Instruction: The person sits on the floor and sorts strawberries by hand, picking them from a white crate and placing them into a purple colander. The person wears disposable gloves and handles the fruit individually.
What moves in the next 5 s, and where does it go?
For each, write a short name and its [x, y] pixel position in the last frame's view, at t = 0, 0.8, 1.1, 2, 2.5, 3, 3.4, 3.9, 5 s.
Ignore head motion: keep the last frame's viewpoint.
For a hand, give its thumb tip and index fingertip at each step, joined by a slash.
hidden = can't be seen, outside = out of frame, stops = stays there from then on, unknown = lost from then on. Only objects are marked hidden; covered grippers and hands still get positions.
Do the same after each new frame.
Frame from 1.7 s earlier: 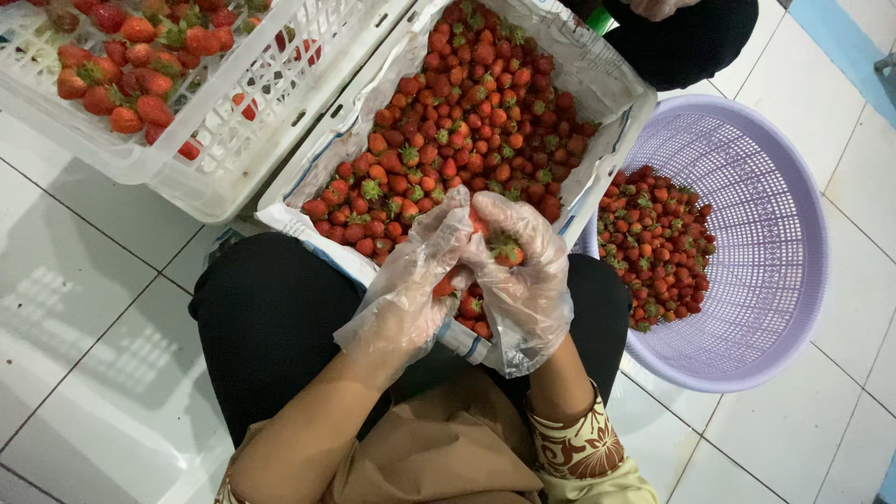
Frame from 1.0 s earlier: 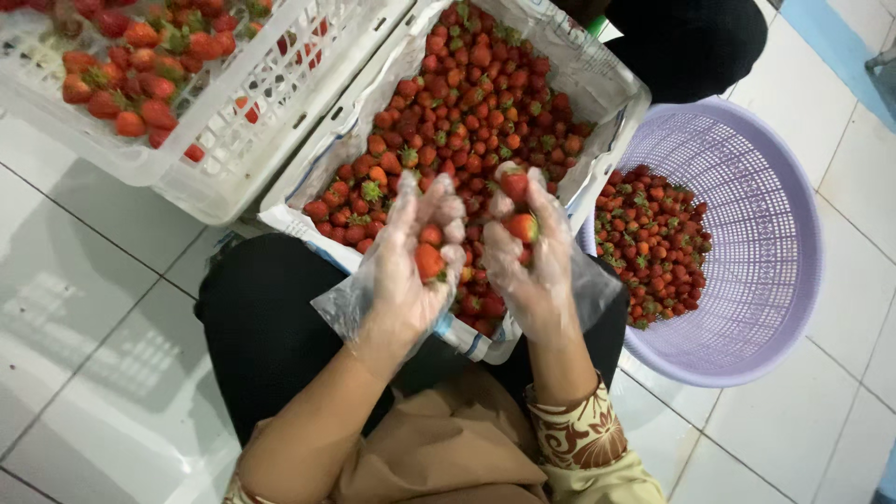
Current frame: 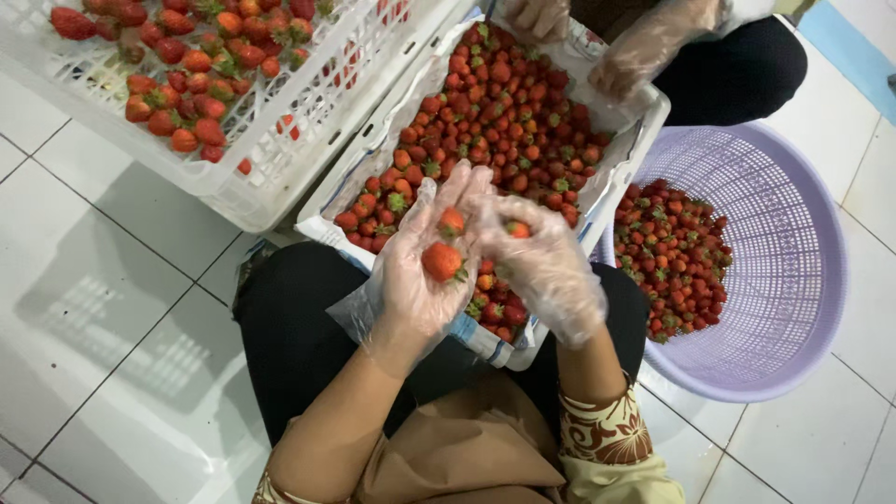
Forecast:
large orange-red strawberry: [442, 260] [434, 273] [432, 270] [449, 265] [689, 217] hidden hidden hidden hidden
small red strawberry: [451, 223] [536, 220] [515, 207] hidden hidden hidden hidden hidden hidden
leafy orange-red strawberry: [517, 230] [557, 268] [534, 242] hidden hidden hidden hidden hidden hidden
left hand: [417, 196]/[460, 165] [421, 206]/[465, 183] [414, 209]/[454, 182] [417, 215]/[463, 194] [290, 209]/[351, 165] [300, 197]/[349, 152] [316, 193]/[359, 151] [326, 195]/[362, 152] [420, 194]/[449, 180]
right hand: [478, 232]/[471, 214] [565, 219]/[515, 221] [546, 212]/[513, 190] [608, 267]/[598, 206] [731, 212]/[678, 196] [428, 213]/[443, 150] [435, 205]/[453, 162] [458, 218]/[451, 173] [455, 226]/[448, 209]

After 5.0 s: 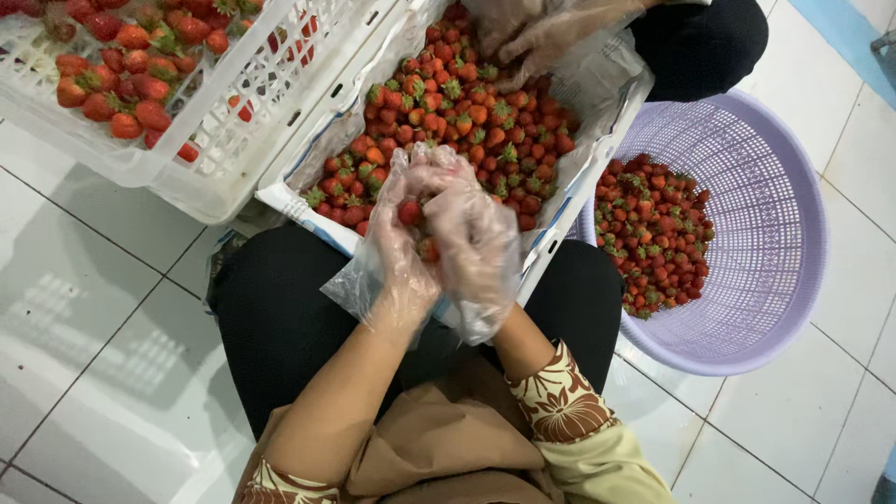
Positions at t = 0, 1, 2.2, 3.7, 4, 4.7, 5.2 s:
bunch of small strawberries: hidden [454, 228] [506, 200] [523, 204] [533, 202] hidden hidden
leafy red strawberry: hidden [393, 226] [412, 210] [400, 209] [400, 209] [406, 206] [437, 200]
red strawberry: hidden [380, 250] [402, 236] [393, 232] [392, 232] [396, 229] [399, 228]
large red strawberry: hidden [408, 264] [432, 251] [420, 249] stops
orange-red strawberry: hidden [402, 292] [423, 278] [413, 277] [413, 275] [416, 272] [415, 266]
left hand: [395, 179]/[425, 162] [362, 200]/[387, 176] [384, 189]/[418, 164] [380, 192]/[410, 156] [376, 190]/[410, 152] [382, 188]/[415, 145] [392, 186]/[418, 153]
right hand: [429, 212]/[422, 194] [438, 242]/[431, 219] [507, 187]/[489, 186] [560, 154]/[507, 155] [577, 153]/[516, 147] [603, 142]/[627, 137] [410, 214]/[401, 188]

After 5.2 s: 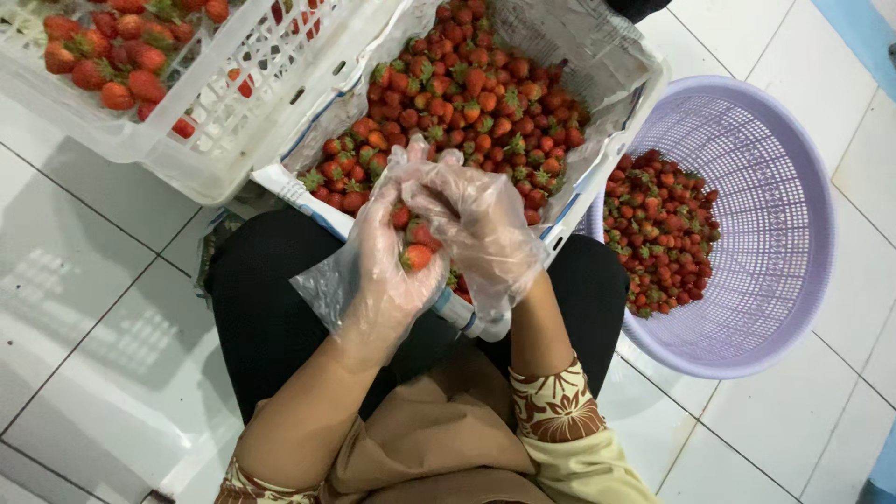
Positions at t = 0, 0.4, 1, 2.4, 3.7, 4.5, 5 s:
leafy red strawberry: [441, 188] [470, 184] [472, 184] [521, 109] hidden hidden hidden
small red strawberry: [432, 207] [436, 210] [442, 213] [422, 199] [438, 208] [503, 185] hidden
left hand: [395, 172]/[423, 138] [389, 172]/[408, 136] [406, 182]/[424, 151] [382, 175]/[413, 136] [387, 170]/[440, 131] [382, 170]/[437, 132] [382, 175]/[429, 139]
right hand: [413, 202]/[404, 174] [458, 205]/[468, 171] [465, 204]/[473, 175] [540, 98]/[518, 86] [455, 195]/[453, 170] [510, 153]/[493, 165] [432, 226]/[425, 224]

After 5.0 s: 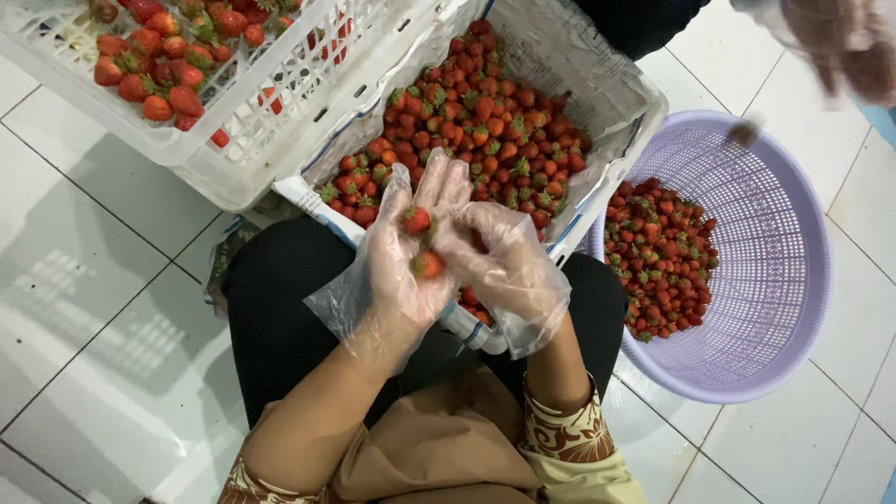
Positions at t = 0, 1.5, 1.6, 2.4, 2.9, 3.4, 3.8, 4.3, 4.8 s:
red strawberry: [416, 220] [552, 200] [559, 201] [515, 161] hidden hidden hidden hidden hidden
large red strawberry: hidden [554, 228] [557, 229] [521, 203] hidden hidden hidden hidden hidden
orange-red strawberry: [427, 265] [428, 267] [430, 265] [419, 257] [393, 246] [441, 220] [549, 189] hidden hidden
left hand: [397, 189]/[441, 157] [410, 194]/[454, 158] [410, 193]/[453, 158] [391, 184]/[429, 151] [353, 173]/[400, 132] [357, 178]/[406, 136] [359, 171]/[414, 132] [255, 153]/[286, 98] [215, 223]/[251, 172]
right hand: [443, 237]/[436, 235] [566, 193]/[536, 208] [568, 195]/[542, 210] [528, 144]/[501, 145] [416, 190]/[401, 170] [462, 214]/[445, 221] [585, 190]/[565, 185] [589, 165]/[572, 128] [374, 220]/[374, 168]

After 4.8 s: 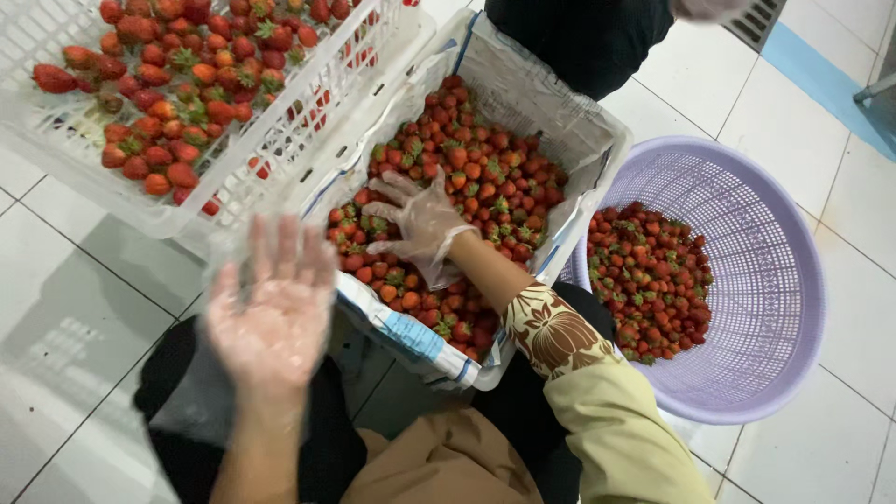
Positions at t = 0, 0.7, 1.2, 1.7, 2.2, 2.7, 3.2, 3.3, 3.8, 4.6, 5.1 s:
left hand: [224, 262]/[256, 215] [184, 286]/[218, 226] [267, 261]/[304, 204] [331, 247]/[382, 201] [328, 240]/[370, 196] [326, 238]/[364, 194] [326, 233]/[364, 192] [328, 233]/[366, 192] [332, 238]/[368, 198] [322, 233]/[355, 193] [321, 230]/[353, 194]
right hand: [374, 253]/[373, 206] [377, 230]/[401, 169] [382, 265]/[369, 198] [333, 253]/[360, 191] [324, 244]/[362, 188] [324, 242]/[366, 193] [323, 244]/[368, 198] [322, 244]/[367, 198] [318, 242]/[362, 198] [330, 243]/[365, 204] [348, 238]/[354, 216]

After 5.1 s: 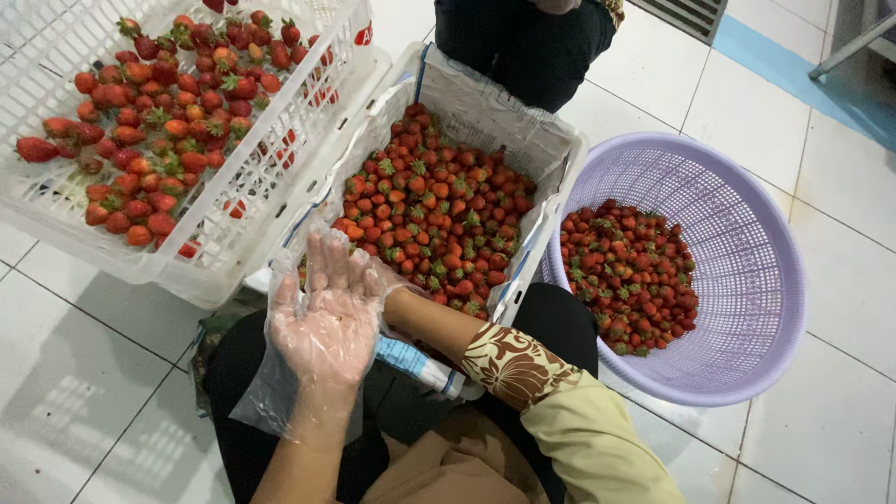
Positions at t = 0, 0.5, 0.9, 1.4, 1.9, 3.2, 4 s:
long red strawberry: hidden hidden hidden [394, 251] [383, 265] [400, 271] [399, 272]
left hand: [285, 272]/[312, 233] [281, 267]/[308, 229] [268, 254]/[292, 218] [362, 228]/[377, 199] [354, 250]/[378, 214] [375, 258]/[384, 236] [373, 256]/[399, 227]
right hand: [324, 276]/[329, 253] [342, 288]/[339, 284] [373, 292]/[354, 257] [378, 266]/[371, 222] [435, 240]/[430, 217] [415, 271]/[407, 252] [413, 272]/[404, 254]

